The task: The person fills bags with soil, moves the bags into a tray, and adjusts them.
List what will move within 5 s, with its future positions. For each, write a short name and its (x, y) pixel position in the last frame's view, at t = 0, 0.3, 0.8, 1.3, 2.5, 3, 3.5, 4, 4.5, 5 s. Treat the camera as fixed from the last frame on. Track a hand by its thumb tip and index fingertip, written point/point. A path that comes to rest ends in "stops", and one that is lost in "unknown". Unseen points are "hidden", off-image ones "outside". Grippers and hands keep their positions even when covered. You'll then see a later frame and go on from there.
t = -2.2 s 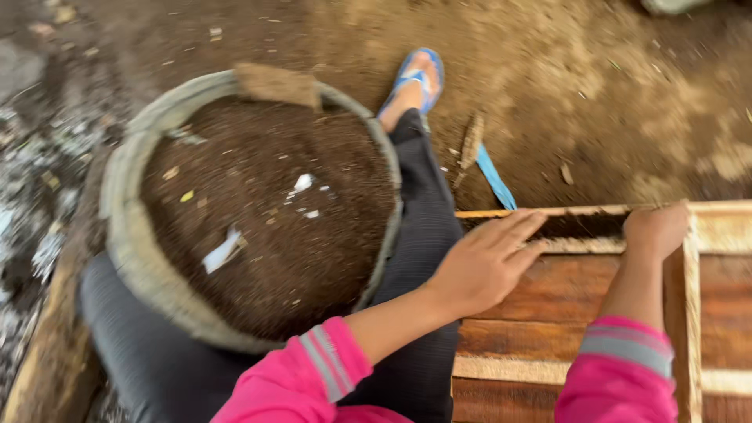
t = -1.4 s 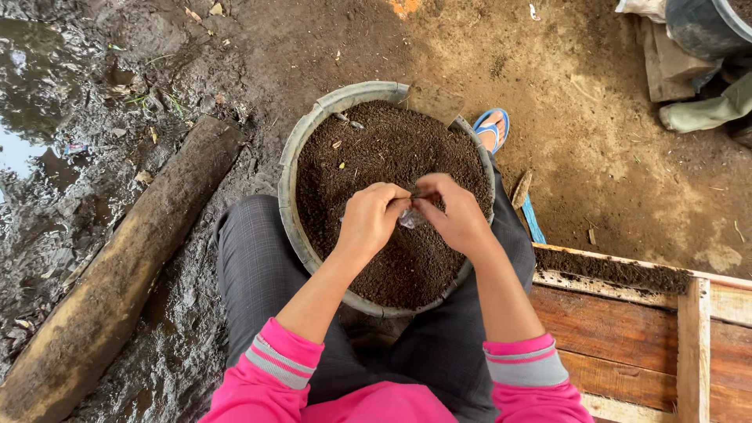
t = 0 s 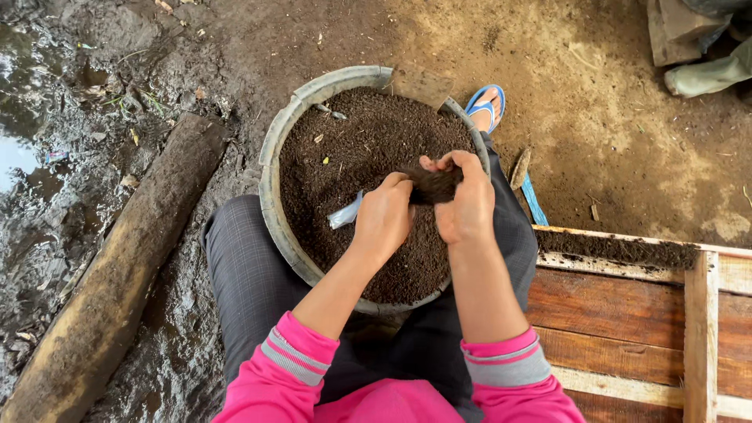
small clear plastic seedling bag: (414, 194) (416, 199) (395, 187) (415, 195) (710, 263) (703, 259) (703, 259) hidden hidden hidden
left hand: (407, 204)/(411, 188) (406, 202)/(416, 187) (383, 174)/(384, 163) (410, 206)/(411, 186) (579, 305)/(591, 302) (605, 298)/(620, 289) (475, 214)/(471, 195) (319, 202)/(313, 182) (353, 215)/(347, 213) (336, 216)/(326, 218)
right hand: (451, 155)/(436, 161) (417, 192)/(419, 182) (391, 196)/(396, 194) (446, 152)/(435, 156) (707, 275)/(716, 266) (701, 278)/(701, 275) (653, 259)/(649, 272) (591, 237)/(574, 241) (372, 187)/(378, 173) (357, 212)/(354, 209)

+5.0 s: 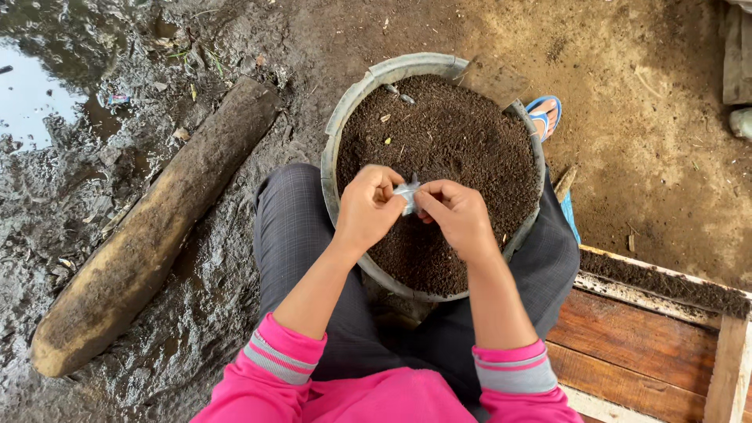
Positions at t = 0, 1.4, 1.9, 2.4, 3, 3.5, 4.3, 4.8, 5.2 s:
small clear plastic seedling bag: hidden (466, 212) (563, 280) (558, 270) hidden hidden hidden hidden hidden
small clear plastic seedling bag: hidden (469, 167) (469, 167) (469, 167) (465, 174) (447, 212) (474, 203) (464, 220) (589, 287)
left hand: (403, 197)/(393, 197) (464, 198)/(465, 186) (598, 339)/(600, 336) (576, 289)/(583, 290) (463, 170)/(458, 170) (435, 201)/(439, 193) (463, 215)/(466, 200) (464, 197)/(466, 190) (595, 317)/(608, 306)
right hand: (421, 197)/(418, 194) (452, 226)/(459, 209) (554, 280)/(567, 281) (556, 271)/(556, 270) (472, 180)/(476, 173) (490, 205)/(484, 199) (516, 173)/(503, 183) (464, 228)/(469, 208) (584, 286)/(586, 289)

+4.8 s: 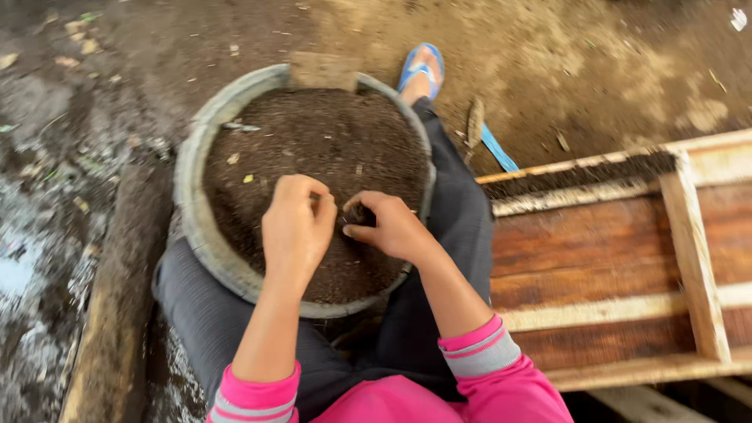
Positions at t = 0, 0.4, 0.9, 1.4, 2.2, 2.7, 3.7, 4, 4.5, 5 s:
folded bundle of small plastic bags: (283, 229) (283, 229) (283, 229) (293, 217) (292, 215) (278, 236) stops
small clear plastic seedling bag: (357, 216) (524, 210) hidden hidden hidden hidden hidden hidden hidden hidden
small clear plastic seedling bag: hidden hidden hidden hidden hidden hidden (375, 205) (523, 203) (502, 215) hidden
left hand: (330, 202)/(330, 194) (515, 247)/(524, 231) (507, 256)/(518, 243) (289, 224)/(287, 228) (270, 229)/(264, 227) (304, 197)/(308, 186) (331, 215)/(343, 183) (373, 206)/(376, 188) (521, 266)/(522, 258) (348, 212)/(348, 179)
right hand: (352, 227)/(352, 205) (515, 213)/(520, 214) (493, 213)/(508, 208) (298, 195)/(297, 179) (291, 216)/(291, 216) (336, 184)/(333, 194) (361, 217)/(367, 195) (510, 210)/(524, 199) (497, 220)/(504, 221) (393, 183)/(388, 167)

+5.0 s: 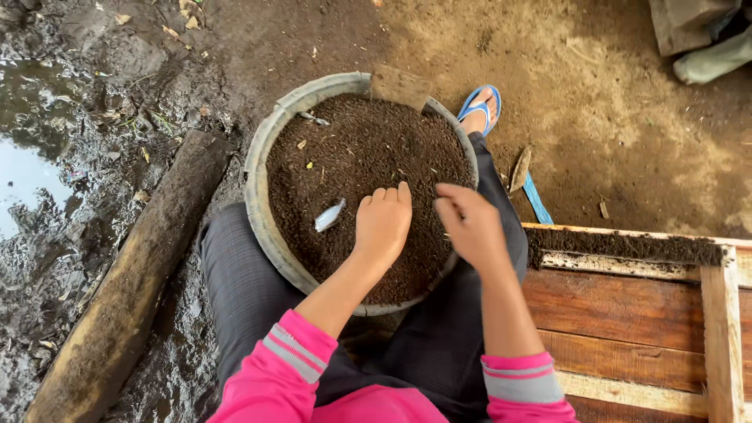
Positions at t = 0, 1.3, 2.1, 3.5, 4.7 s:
folded bundle of small plastic bags: (329, 216) (329, 216) (329, 216) hidden (349, 202)
small clear plastic seedling bag: hidden (356, 200) (380, 200) (398, 227) hidden
left hand: (395, 215)/(403, 185) (338, 201)/(344, 195) (368, 202)/(373, 202) (381, 211)/(386, 197) (351, 218)/(347, 212)
right hand: (448, 197)/(446, 183) (407, 196)/(415, 191) (401, 203)/(404, 191) (389, 239)/(390, 216) (444, 195)/(442, 181)

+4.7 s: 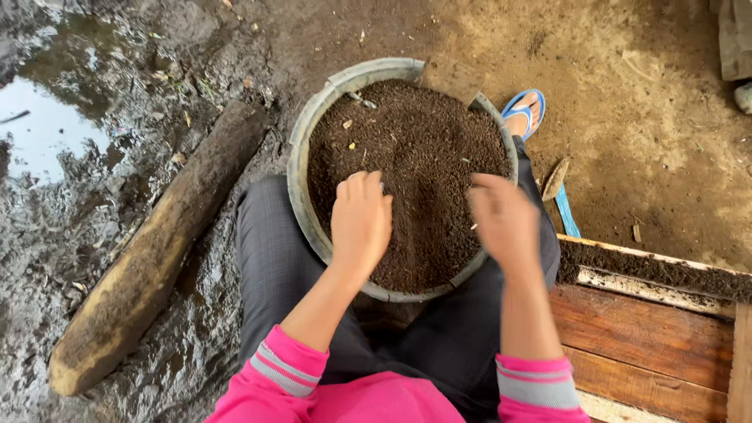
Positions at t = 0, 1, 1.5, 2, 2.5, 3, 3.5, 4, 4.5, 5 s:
folded bundle of small plastic bags: (383, 187) (376, 191) (359, 202) stops
small clear plastic seedling bag: hidden hidden (431, 173) (438, 198) (448, 220) (597, 295) (574, 273) hidden hidden hidden
small clear plastic seedling bag: hidden hidden (435, 201) (435, 201) (435, 201) (435, 201) (435, 201) (435, 201) (415, 199) (427, 219)
left hand: (387, 200)/(383, 195) (356, 191)/(358, 180) (415, 174)/(423, 169) (427, 208)/(436, 193) (427, 207)/(446, 201) (537, 243)/(541, 231) (578, 321)/(579, 312) (424, 211)/(430, 182) (405, 211)/(392, 166) (405, 227)/(399, 189)
right hand: (481, 190)/(481, 176) (397, 186)/(395, 181) (467, 165)/(451, 172) (450, 183)/(449, 158) (438, 228)/(447, 205) (587, 292)/(599, 295) (567, 283)/(570, 282) (452, 203)/(448, 186) (424, 210)/(420, 213) (412, 229)/(416, 233)

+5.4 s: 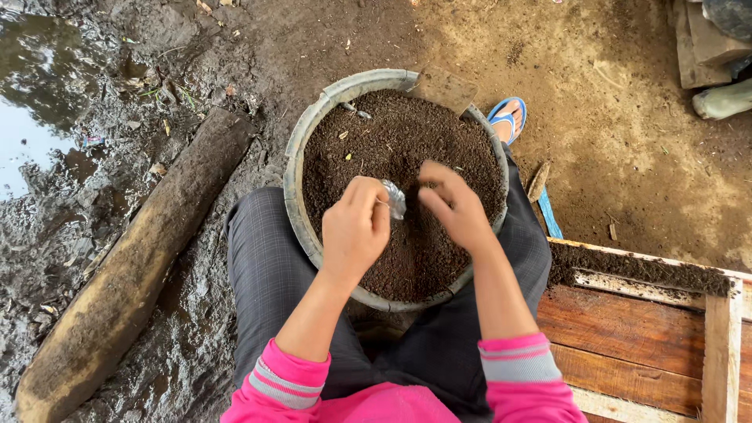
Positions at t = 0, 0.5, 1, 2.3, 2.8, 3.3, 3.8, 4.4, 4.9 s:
folded bundle of small plastic bags: (359, 211) (359, 211) (359, 211) (359, 211) (359, 211) (359, 211) (369, 204) (362, 193) (379, 203)
small clear plastic seedling bag: (392, 199) (426, 214) (418, 210) (423, 219) (573, 278) hidden hidden hidden hidden
left hand: (377, 204)/(387, 201) (405, 208)/(415, 208) (400, 208)/(408, 203) (427, 197)/(427, 185) (562, 336)/(560, 329) (552, 302)/(562, 292) (366, 213)/(362, 217) (366, 202)/(359, 207) (359, 194)/(359, 187)
right hand: (418, 193)/(420, 181) (435, 201)/(424, 205) (439, 197)/(439, 199) (439, 232)/(437, 211) (572, 282)/(584, 282) (569, 245)/(580, 248) (401, 187)/(396, 189) (376, 205)/(373, 205) (422, 182)/(426, 175)

